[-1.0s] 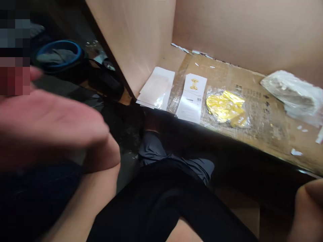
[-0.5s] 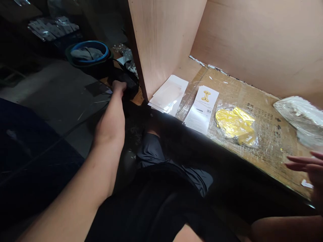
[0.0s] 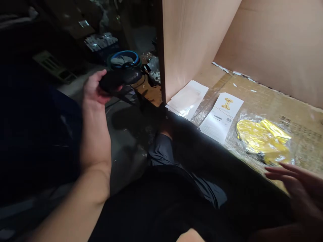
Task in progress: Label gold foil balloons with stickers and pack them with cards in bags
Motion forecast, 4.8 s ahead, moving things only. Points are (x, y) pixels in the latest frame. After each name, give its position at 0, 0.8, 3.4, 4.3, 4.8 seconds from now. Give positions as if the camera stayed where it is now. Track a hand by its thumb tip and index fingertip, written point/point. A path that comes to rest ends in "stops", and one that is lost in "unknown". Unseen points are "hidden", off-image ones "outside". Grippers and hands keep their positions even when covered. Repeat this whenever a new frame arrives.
black bottle with strap: (120, 79) (158, 137) hidden hidden hidden
main stack of printed balloon cards: (222, 117) (222, 117) (222, 117) (222, 138) (227, 141)
left hand: (104, 71)/(112, 73) (139, 146)/(138, 146) (191, 107)/(192, 102) (215, 128)/(212, 127) (229, 99)/(225, 100)
right hand: (282, 174)/(280, 163) (171, 151)/(171, 140) (221, 158)/(217, 153) (229, 159)/(224, 154) (227, 163)/(224, 156)

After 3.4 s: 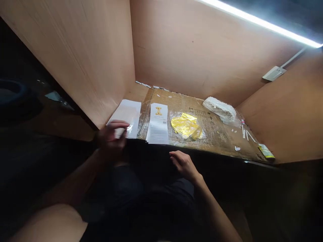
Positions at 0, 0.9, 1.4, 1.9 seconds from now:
main stack of printed balloon cards: (158, 124) (167, 140) (170, 142) (167, 142)
left hand: (125, 129)/(125, 125) (159, 135)/(157, 135) (157, 108)/(155, 110) (168, 96)/(163, 100)
right hand: (172, 158)/(168, 155) (177, 154)/(174, 152) (178, 159)/(175, 153) (174, 155)/(173, 151)

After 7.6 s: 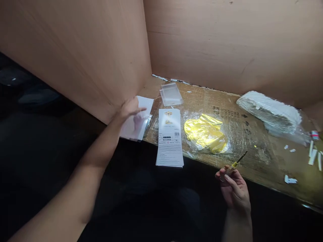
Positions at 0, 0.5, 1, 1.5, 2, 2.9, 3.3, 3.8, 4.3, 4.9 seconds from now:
main stack of printed balloon cards: (170, 137) (170, 137) (170, 137) (170, 137) (170, 137) (169, 153) outside outside (172, 159) (158, 184)
yellow-handled screwdriver: (235, 165) (231, 164) (237, 167) (236, 185) (214, 175) (190, 152) (190, 133) (194, 139) (189, 143) (227, 211)
second bunch of clear plastic bags: (137, 125) (132, 131) (134, 111) (174, 101) stops
right hand: (225, 173)/(226, 167) (223, 172)/(224, 166) (229, 177)/(228, 170) (219, 181)/(222, 183) (196, 166)/(192, 170) (184, 153)/(184, 146) (179, 138)/(180, 129) (187, 141)/(187, 134) (187, 148)/(188, 150) (211, 190)/(212, 178)

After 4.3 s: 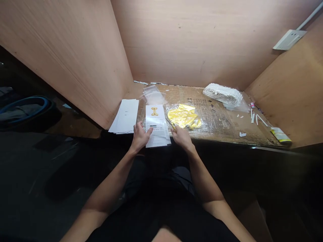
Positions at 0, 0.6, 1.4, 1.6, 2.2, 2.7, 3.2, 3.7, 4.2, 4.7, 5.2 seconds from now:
main stack of printed balloon cards: (157, 126) (150, 140) (156, 128) (154, 129) (154, 128) (154, 127) (147, 124) stops
yellow-handled screwdriver: (172, 126) (196, 148) (164, 124) (161, 125) (161, 127) (163, 124) (167, 105) (163, 128) (157, 145) (159, 145) (158, 151)
small batch of printed balloon cards: hidden hidden hidden hidden hidden hidden (146, 105) (144, 133) (148, 147) (151, 145) (152, 147)
left hand: (152, 130)/(144, 124) (133, 152)/(135, 146) (146, 120)/(144, 122) (148, 127)/(145, 129) (147, 126)/(144, 127) (146, 124)/(143, 124) (149, 113)/(142, 109) (145, 136)/(143, 126) (151, 149)/(150, 140) (152, 147)/(150, 137) (152, 147)/(151, 144)
right hand: (172, 129)/(173, 131) (185, 139)/(186, 134) (164, 126)/(165, 129) (161, 128)/(162, 131) (161, 128)/(161, 131) (161, 126)/(162, 131) (160, 109)/(160, 108) (166, 132)/(161, 127) (165, 150)/(164, 148) (165, 151)/(166, 150) (166, 156)/(164, 155)

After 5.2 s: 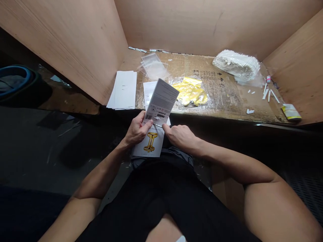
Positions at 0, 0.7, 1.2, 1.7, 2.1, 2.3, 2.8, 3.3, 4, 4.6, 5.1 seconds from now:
main stack of printed balloon cards: (149, 92) (149, 92) (149, 92) (149, 92) (149, 92) (149, 92) (149, 92) (160, 102) (164, 99) stops
yellow-handled screwdriver: (159, 126) (166, 122) (182, 108) (187, 115) (190, 119) (192, 117) (188, 122) (165, 106) (165, 95) (158, 107) (151, 117)
small batch of printed balloon cards: (154, 121) (160, 126) (151, 118) (152, 121) (103, 79) (115, 82) (124, 90) (121, 90) stops
small batch of printed balloon cards: hidden hidden hidden hidden hidden hidden hidden hidden (148, 97) (153, 112) (147, 113)
left hand: (154, 121)/(152, 119) (159, 124)/(159, 119) (148, 113)/(146, 106) (147, 116)/(146, 110) (111, 93)/(101, 88) (112, 88)/(107, 83) (137, 90)/(130, 86) (150, 102)/(145, 102) (141, 90)/(138, 93) (151, 108)/(150, 104) (143, 108)/(144, 105)
right hand: (168, 131)/(166, 130) (175, 129)/(172, 127) (179, 115)/(180, 121) (156, 127)/(155, 127) (182, 121)/(186, 126) (185, 120)/(188, 125) (182, 122)/(183, 127) (164, 110)/(164, 112) (165, 99)/(162, 97) (163, 110)/(163, 113) (158, 120)/(159, 122)

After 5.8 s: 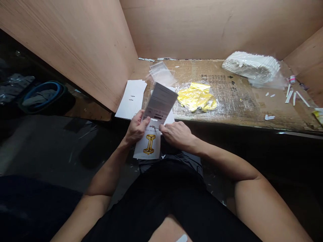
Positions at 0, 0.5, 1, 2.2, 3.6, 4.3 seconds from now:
yellow-handled screwdriver: (157, 128) (160, 117) (160, 118) (191, 120) (179, 87) (184, 87)
small batch of printed balloon cards: (154, 122) (154, 124) (142, 131) (153, 116) (154, 108) (153, 110)
left hand: (150, 116)/(150, 115) (150, 117)/(150, 114) (149, 121)/(149, 123) (165, 110)/(152, 101) (157, 109)/(157, 101) (160, 107)/(159, 103)
right hand: (164, 130)/(165, 131) (167, 123)/(169, 126) (152, 124)/(154, 130) (184, 122)/(186, 128) (174, 92)/(171, 89) (179, 91)/(176, 92)

